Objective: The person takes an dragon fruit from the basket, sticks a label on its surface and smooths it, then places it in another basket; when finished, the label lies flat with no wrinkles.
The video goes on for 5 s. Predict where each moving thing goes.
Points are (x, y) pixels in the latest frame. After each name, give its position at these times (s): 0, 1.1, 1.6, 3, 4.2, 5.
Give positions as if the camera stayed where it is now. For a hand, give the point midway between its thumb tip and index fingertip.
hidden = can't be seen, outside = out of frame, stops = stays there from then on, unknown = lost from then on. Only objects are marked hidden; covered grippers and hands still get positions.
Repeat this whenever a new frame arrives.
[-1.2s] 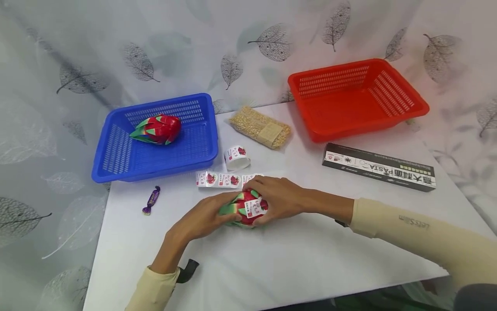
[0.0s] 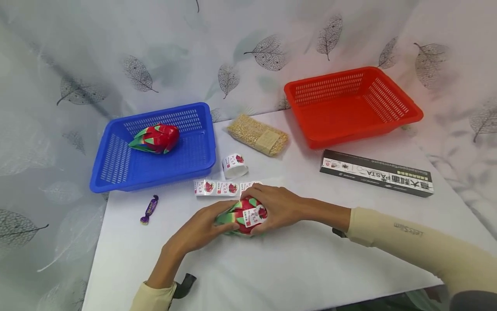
red and green dragon fruit: (246, 216) (352, 100) (344, 107) (327, 115) (322, 120) (320, 121)
left hand: (240, 213) (232, 224) (232, 224) (233, 223) (230, 222) (228, 222)
right hand: (248, 216) (357, 97) (349, 105) (332, 113) (320, 120) (324, 117)

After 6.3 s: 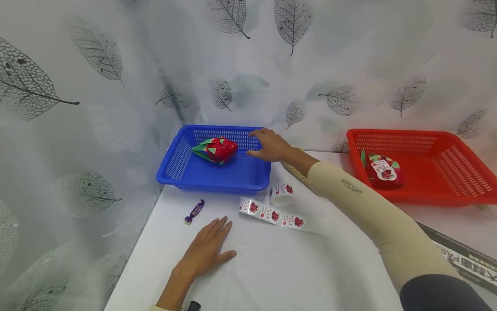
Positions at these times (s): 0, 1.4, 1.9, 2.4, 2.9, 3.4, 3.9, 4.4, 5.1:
red and green dragon fruit: (217, 150) (214, 153) (218, 156) (223, 139) (286, 149) (315, 188) (306, 237) (301, 249) (298, 251)
right hand: (249, 145) (219, 151) (218, 154) (228, 140) (293, 151) (325, 194) (315, 241) (309, 254) (305, 253)

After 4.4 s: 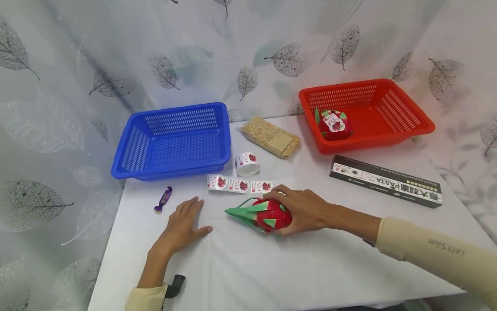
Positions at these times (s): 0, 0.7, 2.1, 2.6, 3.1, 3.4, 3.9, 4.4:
right hand: (272, 217) (268, 218) (264, 184) (256, 184) stops

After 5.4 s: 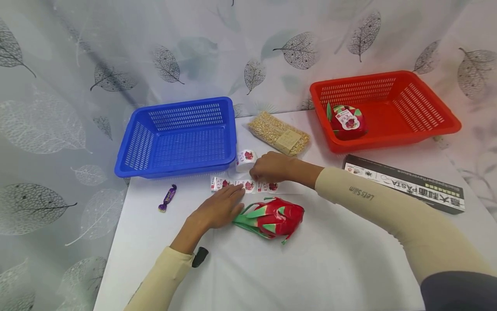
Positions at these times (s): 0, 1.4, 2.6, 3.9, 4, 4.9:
white dragon fruit sticker label: (268, 187) (267, 187) hidden (268, 173) (269, 169) (268, 186)
right hand: (259, 180) (268, 180) (288, 161) (280, 170) (281, 170) (275, 185)

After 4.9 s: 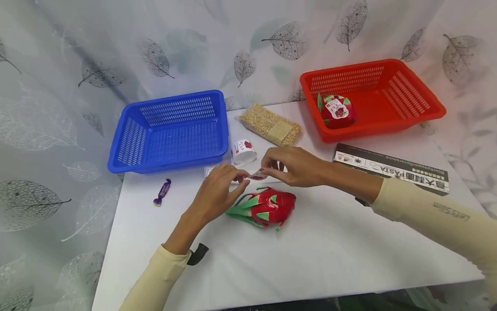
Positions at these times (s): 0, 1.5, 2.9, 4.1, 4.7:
white dragon fruit sticker label: (257, 176) (270, 200) (272, 200) (273, 198) (276, 197)
left hand: (250, 181) (247, 213) stops
right hand: (266, 176) (274, 196) (275, 194) (276, 191) (280, 191)

